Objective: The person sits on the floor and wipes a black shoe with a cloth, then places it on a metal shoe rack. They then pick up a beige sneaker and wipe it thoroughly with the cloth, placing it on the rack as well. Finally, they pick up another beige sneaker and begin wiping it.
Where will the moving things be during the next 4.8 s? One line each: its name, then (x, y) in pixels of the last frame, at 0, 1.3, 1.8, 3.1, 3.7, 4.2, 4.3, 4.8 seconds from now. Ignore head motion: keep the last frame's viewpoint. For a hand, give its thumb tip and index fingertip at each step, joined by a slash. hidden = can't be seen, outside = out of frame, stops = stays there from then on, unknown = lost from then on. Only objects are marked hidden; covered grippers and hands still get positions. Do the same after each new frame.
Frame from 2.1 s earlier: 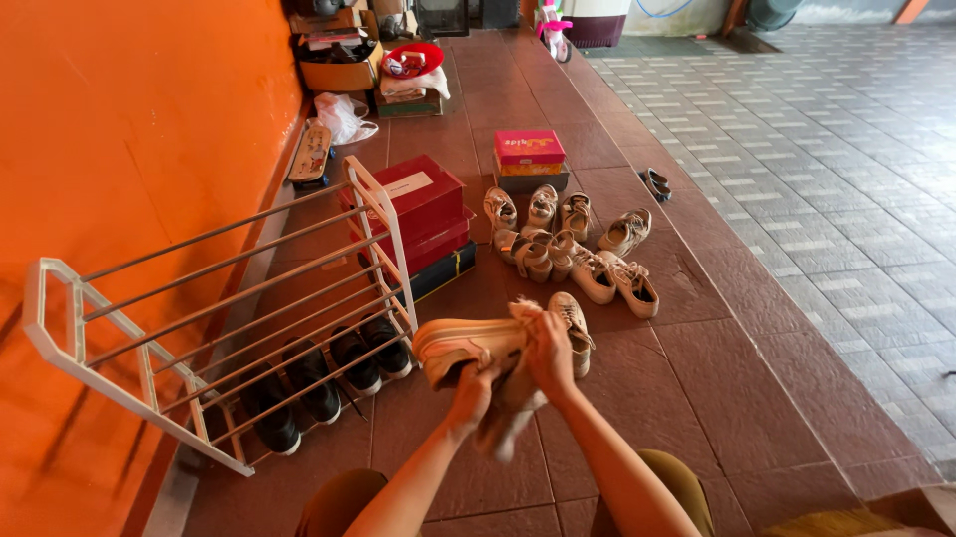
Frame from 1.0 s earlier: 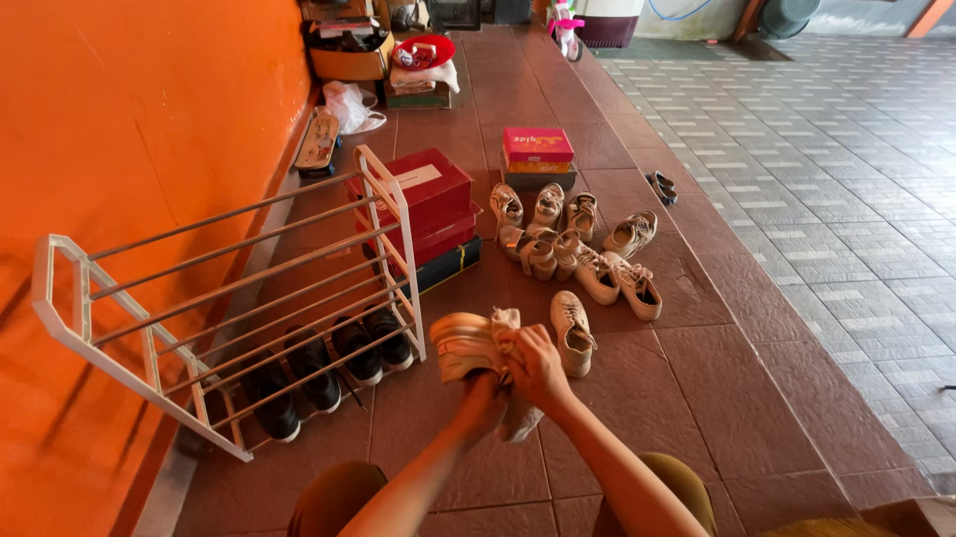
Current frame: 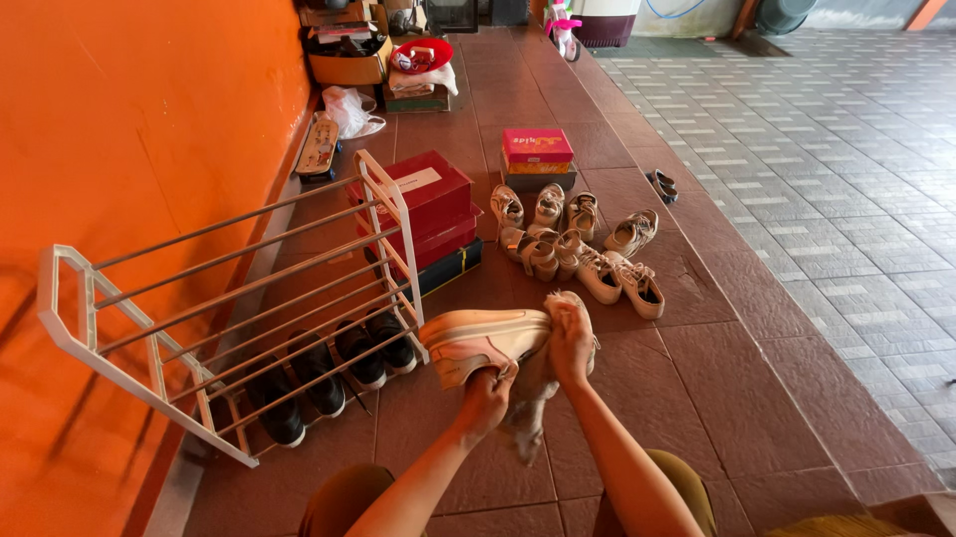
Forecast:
beige lace-up sneaker: (484, 339) (479, 339) (515, 334) (514, 342) (488, 321) (495, 324) (476, 312) (497, 324)
beige wiping cloth: (535, 385) (525, 367) (552, 344) (552, 361) (515, 372) (529, 341) (496, 374) (528, 345)
left hand: (515, 364)/(512, 383) (478, 344)/(492, 343) (505, 348)/(520, 345) (519, 366)/(514, 357) (481, 333)/(491, 336) (482, 334)/(491, 335) (465, 328)/(475, 328) (478, 340)/(491, 341)
right hand: (559, 312)/(560, 306) (548, 319)/(559, 311) (542, 325)/(552, 300) (561, 332)/(559, 303) (524, 356)/(519, 326) (531, 346)/(525, 311) (505, 376)/(501, 336) (536, 348)/(540, 319)

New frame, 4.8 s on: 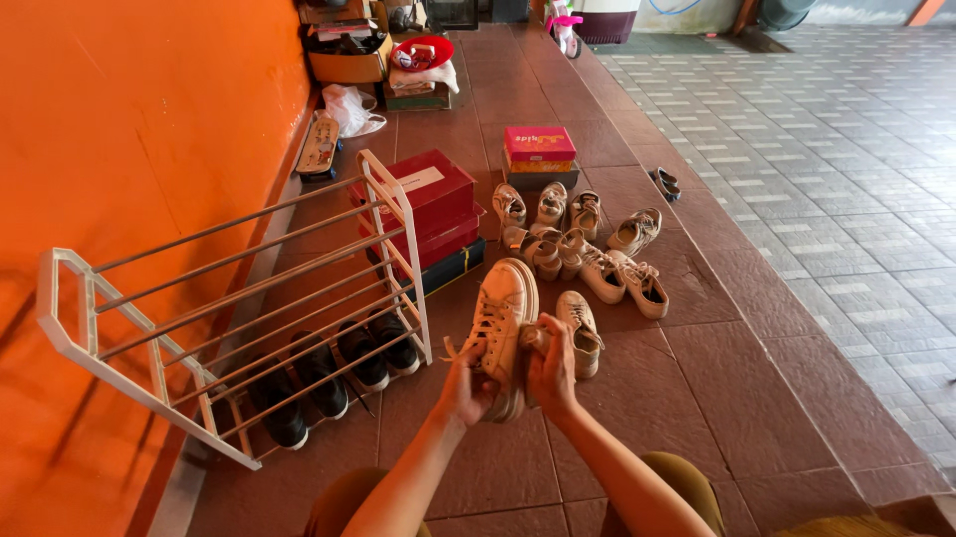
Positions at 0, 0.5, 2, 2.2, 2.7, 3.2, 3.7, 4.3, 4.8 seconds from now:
beige lace-up sneaker: (500, 325) (477, 314) (499, 342) (511, 356) (490, 345) (488, 334) (479, 370) (489, 361) (482, 337)
beige wiping cloth: (532, 346) (509, 412) (505, 418) (524, 420) (497, 399) (499, 382) (537, 416) (546, 393) (501, 387)
left hand: (481, 341)/(494, 342) (456, 331)/(467, 335) (482, 349)/(508, 347) (493, 354)/(513, 354) (474, 341)/(498, 342) (450, 327)/(483, 322) (505, 351)/(514, 344) (516, 355)/(511, 338) (473, 330)/(476, 329)
right hand: (540, 350)/(543, 321) (509, 382)/(501, 359) (511, 376)/(500, 348) (516, 373)/(505, 346) (505, 372)/(500, 347) (512, 375)/(502, 348) (528, 353)/(524, 328) (550, 331)/(548, 307) (515, 365)/(513, 337)

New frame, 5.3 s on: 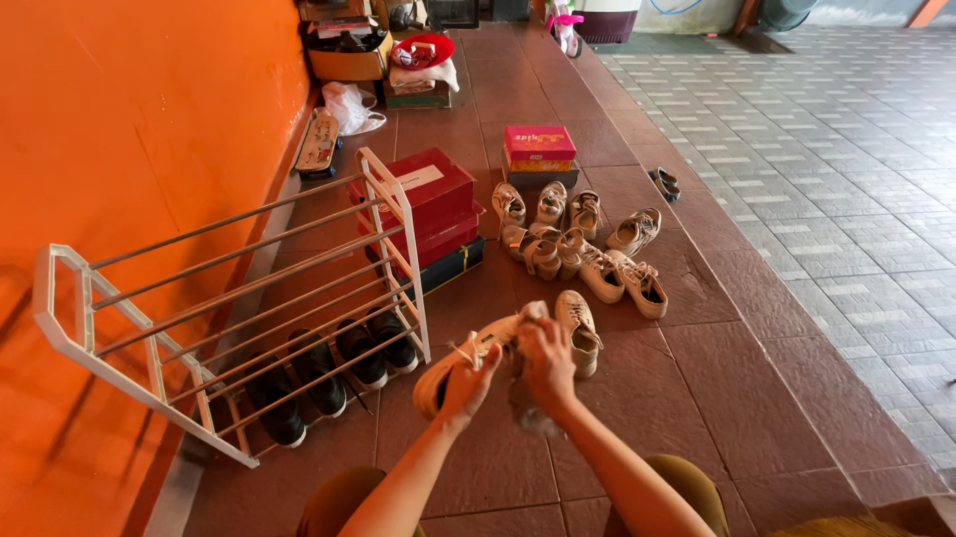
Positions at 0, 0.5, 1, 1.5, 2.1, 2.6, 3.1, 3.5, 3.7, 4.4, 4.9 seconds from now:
beige lace-up sneaker: (468, 361) (483, 346) (461, 367) (473, 346) (500, 338) (509, 346) (501, 378) (506, 380) (504, 374) (493, 364) (490, 346)
beige wiping cloth: (527, 388) (545, 379) (533, 415) (536, 370) (533, 372) (571, 350) (534, 357) (518, 352) (517, 350) (543, 358) (535, 344)
left hand: (499, 347)/(492, 363) (506, 365)/(505, 351) (507, 383)/(509, 370) (492, 369)/(491, 380) (498, 356)/(502, 353) (485, 351)/(449, 316) (494, 354)/(477, 339) (491, 349)/(483, 339) (489, 348)/(481, 339) (480, 344)/(464, 337) (463, 341)/(449, 328)
right hand: (530, 343)/(522, 323) (565, 319)/(563, 300) (503, 377)/(492, 347) (550, 317)/(558, 305) (531, 315)/(552, 301) (519, 342)/(526, 309) (502, 379)/(498, 343) (506, 376)/(502, 342) (506, 375)/(505, 340) (515, 354)/(512, 337) (531, 345)/(525, 334)

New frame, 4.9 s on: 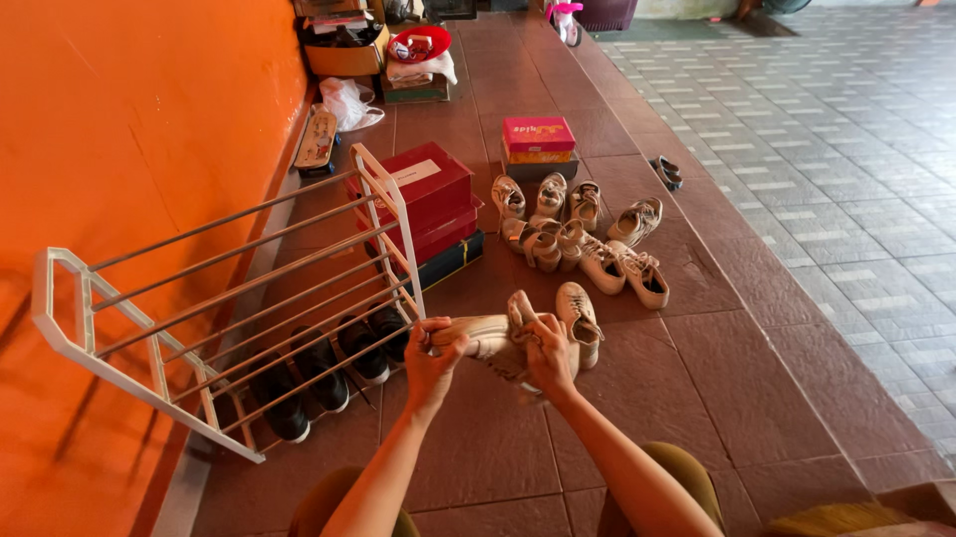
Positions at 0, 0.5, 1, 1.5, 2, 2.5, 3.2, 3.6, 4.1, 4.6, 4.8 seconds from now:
beige lace-up sneaker: (490, 343) (491, 337) (490, 334) (488, 338) (493, 312) (500, 327) (496, 331) (504, 327) (491, 331) (508, 332) (495, 329)
beige wiping cloth: (535, 340) (536, 329) (561, 345) (552, 348) (523, 375) (551, 370) (559, 340) (531, 392) (514, 388) (548, 344) (521, 376)
left hand: (463, 339)/(448, 326) (458, 333)/(443, 322) (467, 334)/(457, 336) (466, 337)/(455, 340) (444, 330)/(440, 337) (448, 330)/(464, 339) (485, 346)/(467, 346) (501, 378)/(470, 349) (488, 374)/(458, 344) (505, 381)/(471, 343) (495, 373)/(460, 341)
right hand: (532, 342)/(525, 331) (540, 335)/(538, 318) (521, 343)/(521, 327) (508, 356)/(504, 331) (542, 323)/(545, 304) (541, 330)/(546, 301) (576, 304)/(578, 283) (526, 324)/(529, 317) (505, 353)/(512, 341) (547, 318)/(576, 290) (521, 343)/(532, 321)

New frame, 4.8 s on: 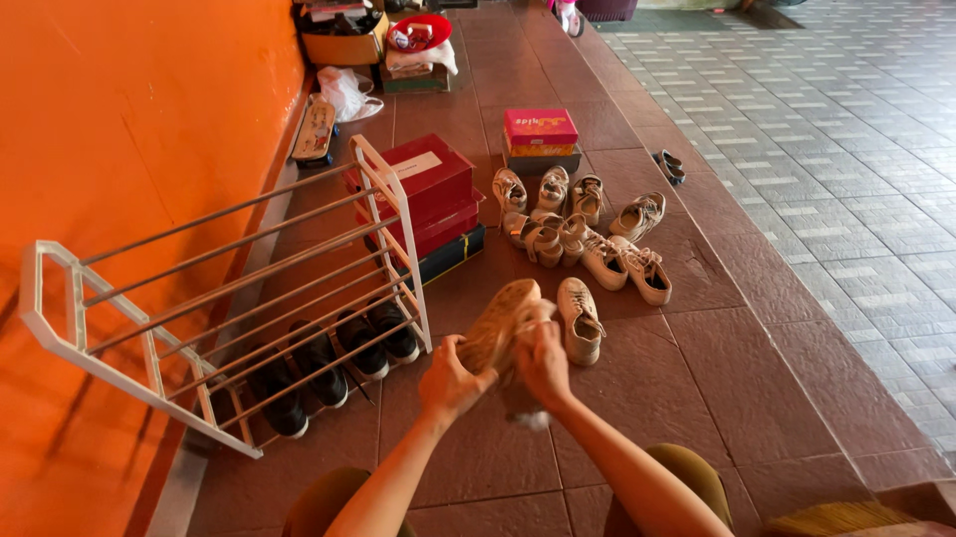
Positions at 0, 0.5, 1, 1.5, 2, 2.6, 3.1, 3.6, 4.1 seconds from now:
beige lace-up sneaker: (496, 325) (514, 328) (500, 331) (512, 336) (516, 340) (500, 357) (497, 335) (506, 347) (476, 341)
beige wiping cloth: (521, 373) (556, 344) (520, 380) (548, 383) (551, 382) (562, 388) (562, 381) (539, 337) (513, 341)
left hand: (496, 370)/(460, 338) (510, 378)/(475, 337) (497, 374)/(465, 338) (501, 380)/(468, 341) (499, 386)/(475, 348) (460, 379)/(450, 343) (455, 356)/(469, 341) (497, 367)/(472, 325) (482, 352)/(441, 320)
right hand: (522, 340)/(533, 317) (560, 306)/(574, 294) (522, 339)/(530, 324) (554, 322)/(577, 291) (574, 315)/(578, 297) (568, 317)/(561, 299) (559, 336)/(565, 293) (535, 350)/(532, 324) (489, 362)/(492, 332)

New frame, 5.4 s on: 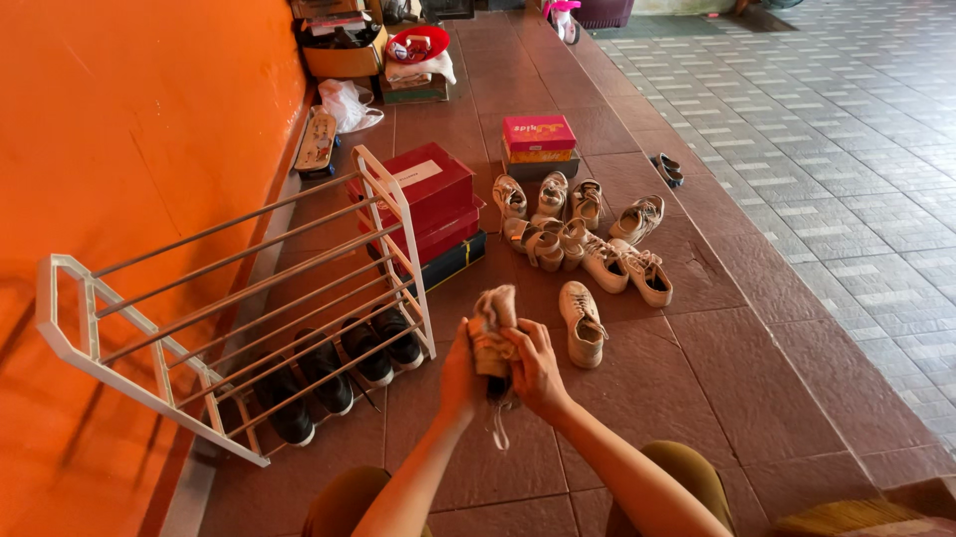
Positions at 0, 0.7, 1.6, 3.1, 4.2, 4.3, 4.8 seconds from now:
beige lace-up sneaker: (490, 352) (484, 356) (464, 340) (478, 331) (524, 304) (520, 308) (512, 316)
beige wiping cloth: (503, 318) (507, 323) (521, 336) (566, 368) (532, 371) (535, 369) (527, 379)
left hand: (481, 344)/(463, 315) (474, 346)/(468, 323) (437, 334)/(449, 329) (418, 343)/(428, 334) (452, 330)/(460, 327) (462, 337)/(474, 332) (474, 341)/(478, 337)
right hand: (515, 356)/(506, 328) (515, 358)/(505, 331) (527, 364)/(514, 334) (571, 334)/(566, 303) (562, 309)/(566, 300) (557, 310)/(558, 301) (548, 316)/(547, 303)

